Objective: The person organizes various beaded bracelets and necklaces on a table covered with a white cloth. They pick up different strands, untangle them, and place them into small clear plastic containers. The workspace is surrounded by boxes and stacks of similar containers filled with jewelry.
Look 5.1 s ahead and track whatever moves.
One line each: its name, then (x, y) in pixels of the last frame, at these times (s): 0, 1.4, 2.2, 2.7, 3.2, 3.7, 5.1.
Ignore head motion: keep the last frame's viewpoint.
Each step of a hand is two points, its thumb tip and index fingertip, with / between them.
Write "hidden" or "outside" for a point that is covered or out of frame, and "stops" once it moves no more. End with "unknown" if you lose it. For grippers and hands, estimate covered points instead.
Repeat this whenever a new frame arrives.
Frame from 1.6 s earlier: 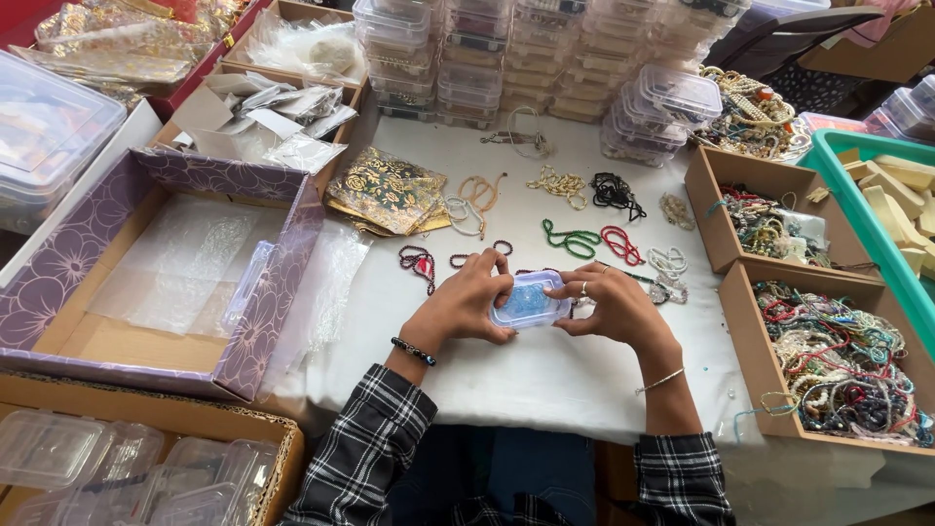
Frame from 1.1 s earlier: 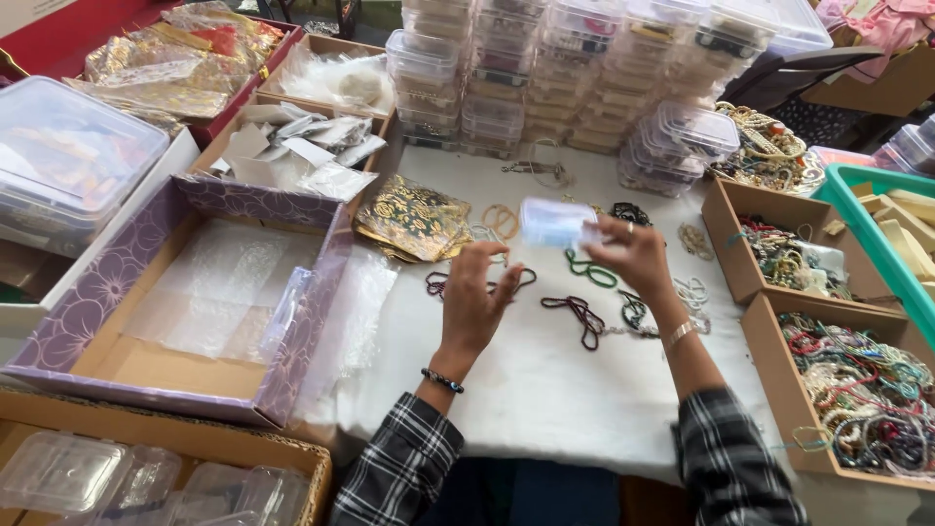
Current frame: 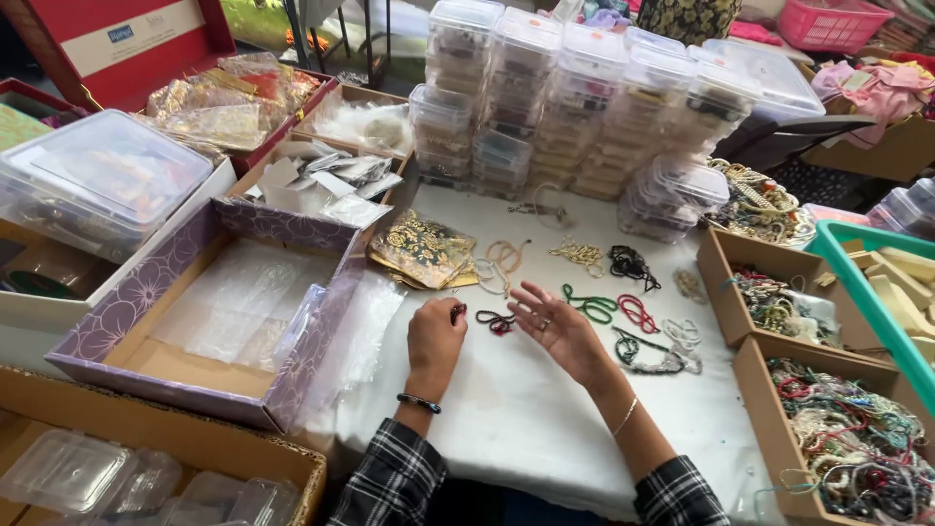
maroon bead strand with red tassel: (457, 311) (547, 339) (545, 338) (536, 334) (560, 322) (609, 307) (538, 327)
clear plastic box with red sticker: hidden hidden hidden hidden (123, 281) (549, 288) (519, 303)
left hand: (464, 313)/(457, 302) (121, 497)/(116, 448) (171, 507)/(159, 494) outside/(311, 448) (155, 368)/(140, 176) (548, 302)/(510, 215) (469, 272)/(495, 241)
right hand: (546, 292)/(522, 281) (548, 304)/(514, 306) (544, 306)/(514, 305) (536, 306)/(509, 300) (565, 291)/(538, 284) (639, 282)/(620, 256) (544, 315)/(543, 309)

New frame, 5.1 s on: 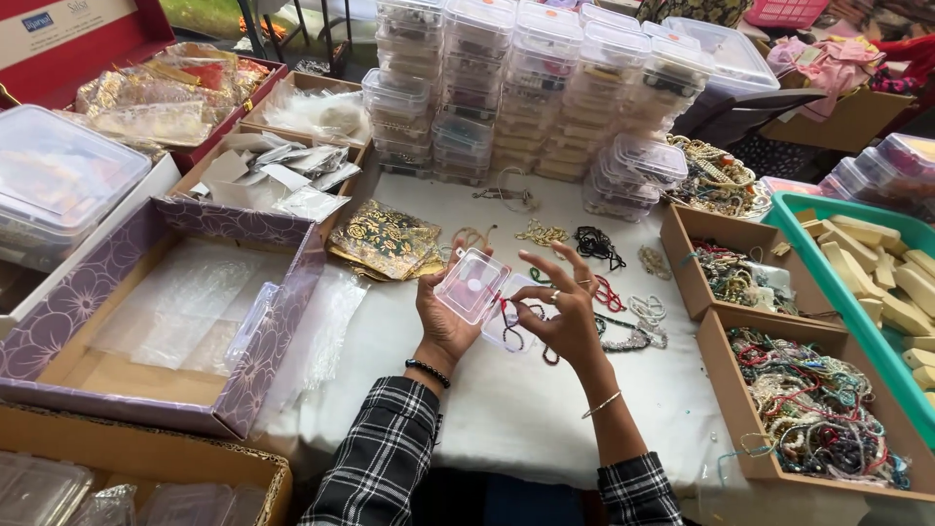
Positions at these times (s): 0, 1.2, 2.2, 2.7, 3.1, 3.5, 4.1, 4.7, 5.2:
maroon bead strand with red tassel: (511, 321) (532, 312) (511, 327) (523, 295) (532, 293) (530, 291) (522, 288) stops
clear plastic box with red sticker: (491, 298) (490, 303) (485, 303) (516, 274) (538, 286) (528, 281) stops
left hand: (439, 269)/(464, 236) (448, 266)/(473, 236) (437, 265)/(469, 234) (468, 271)/(483, 234) (508, 286)/(517, 270) (501, 287)/(514, 255) (496, 284)/(500, 236) (505, 280)/(490, 230) (520, 304)/(513, 245)
right hand: (516, 309)/(515, 303) (564, 274)/(562, 267) (517, 297)/(512, 284) (560, 274)/(545, 267) (588, 262)/(558, 263) (581, 265)/(558, 260) (563, 269)/(550, 260) (560, 273)/(545, 267) (562, 274)/(553, 260)

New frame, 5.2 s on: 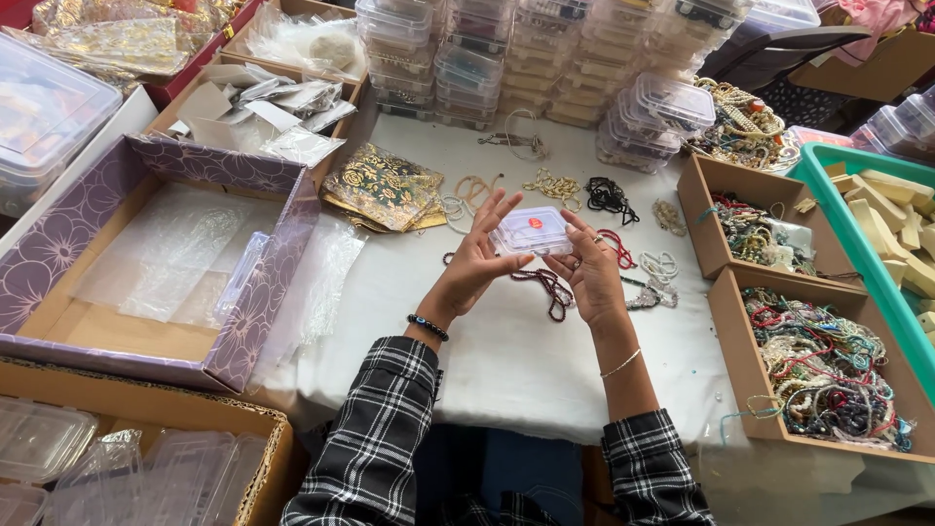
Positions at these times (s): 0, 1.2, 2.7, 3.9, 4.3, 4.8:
clear plastic box with red sticker: (532, 232) (527, 224) (471, 42) (489, 39) stops
maroon bead strand with red tassel: (449, 259) (449, 259) (449, 259) (504, 258) (512, 252) (529, 239)
left hand: (528, 261)/(521, 196) (511, 248)/(501, 195) (501, 231)/(490, 201) (491, 255)/(479, 245) (502, 270)/(492, 251) (497, 224)/(491, 260)
right hand: (573, 229)/(563, 214) (569, 227)/(566, 202) (491, 83)/(512, 62) (510, 247)/(506, 238) (511, 256)/(501, 245) (553, 216)/(548, 216)

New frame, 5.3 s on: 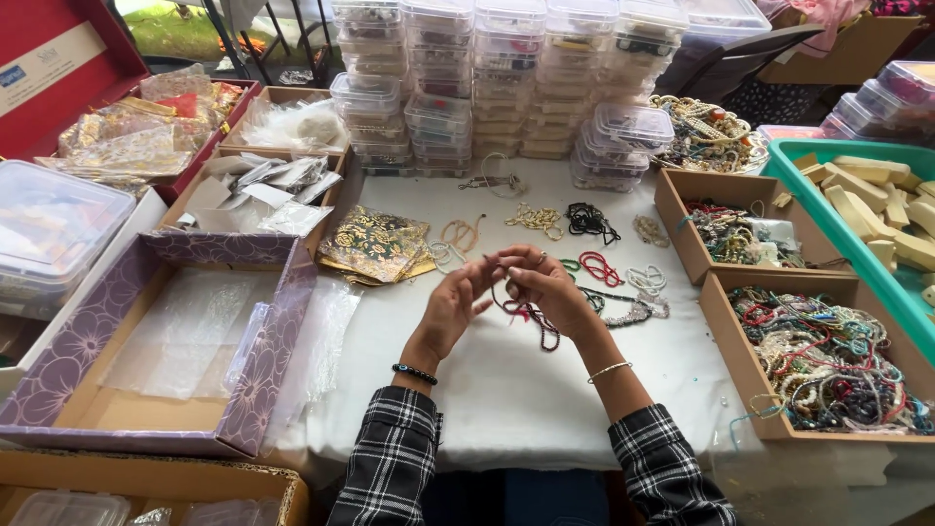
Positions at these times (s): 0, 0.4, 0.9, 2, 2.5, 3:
maroon bead strand with red tassel: (504, 294) (500, 281) (496, 280) (488, 276) stops
left hand: (462, 261)/(494, 252) (466, 258)/(501, 278) (476, 267)/(488, 253) (495, 277)/(500, 283) (486, 273)/(493, 282) (487, 271)/(495, 283)
right hand: (517, 269)/(506, 254) (512, 268)/(509, 257) (498, 287)/(492, 271) (502, 274)/(488, 262) (494, 291)/(486, 286) (491, 288)/(489, 288)

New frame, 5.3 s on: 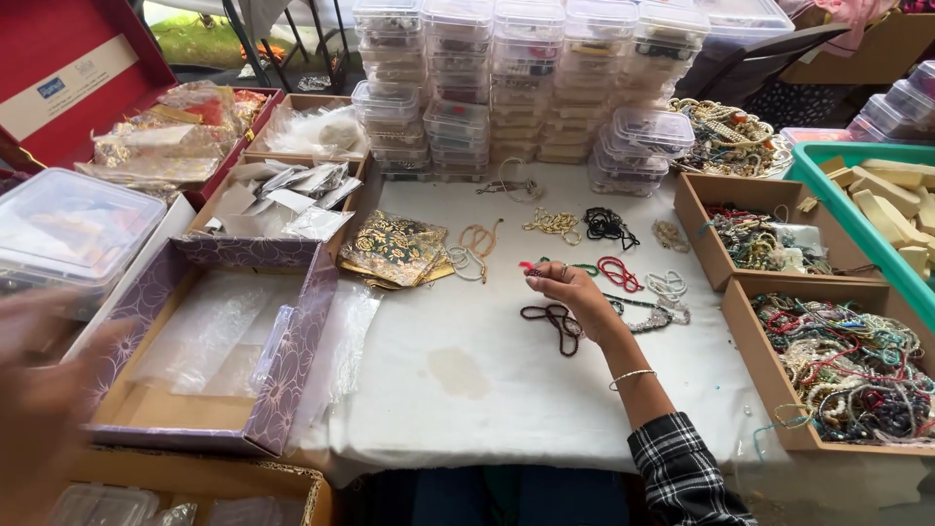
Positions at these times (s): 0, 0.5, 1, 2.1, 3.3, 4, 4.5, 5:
maroon bead strand with red tassel: (532, 270) (559, 255) (572, 250) (513, 279) (470, 319) stops
clear hinged plastic box: hidden (496, 272) (425, 238) (504, 290) (480, 276) (518, 297) stops
long dark brown bead strand: (557, 324) (557, 324) (557, 324) (557, 324) (547, 328) (562, 278) (538, 291) (521, 295)
left hand: (111, 359)/(158, 327) (537, 322)/(545, 319) (465, 303)/(475, 290) (508, 323)/(487, 287) (483, 320)/(467, 274) (508, 336)/(500, 286) stops
right hand: (533, 280)/(532, 280) (562, 263)/(559, 259) (558, 260)/(557, 260) (533, 275)/(519, 279) (539, 313)/(538, 307) (615, 247)/(608, 241) (595, 258)/(588, 254) (586, 256)/(579, 255)

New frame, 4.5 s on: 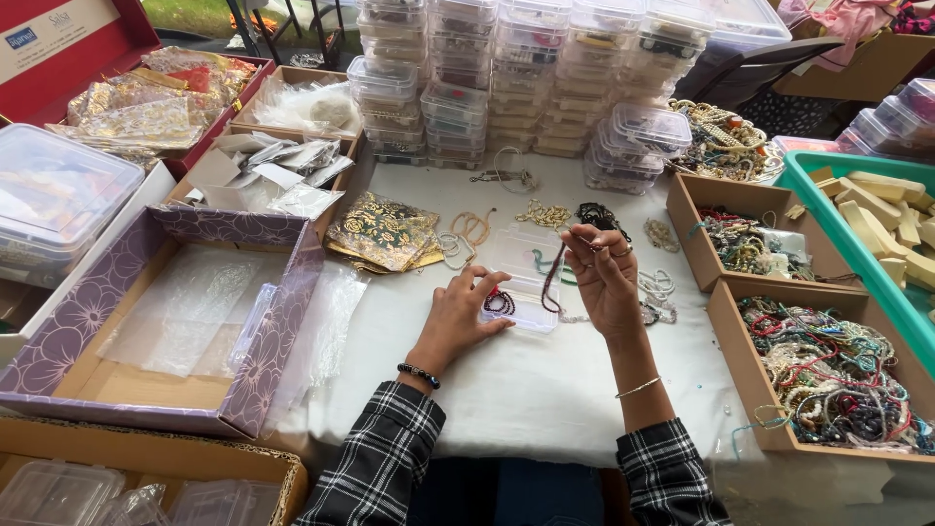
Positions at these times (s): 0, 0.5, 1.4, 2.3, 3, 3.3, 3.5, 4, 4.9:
long dark brown bead strand: (555, 276) (537, 281) (547, 282) (536, 292) (540, 299) (540, 301) stops
right hand: (602, 249)/(595, 244) (592, 246)/(585, 245) (571, 245)/(566, 242) (559, 265)/(554, 249) (554, 274)/(549, 261) (561, 277)/(547, 275) (557, 277)/(544, 279) (551, 290)/(532, 273) (539, 298)/(539, 282)

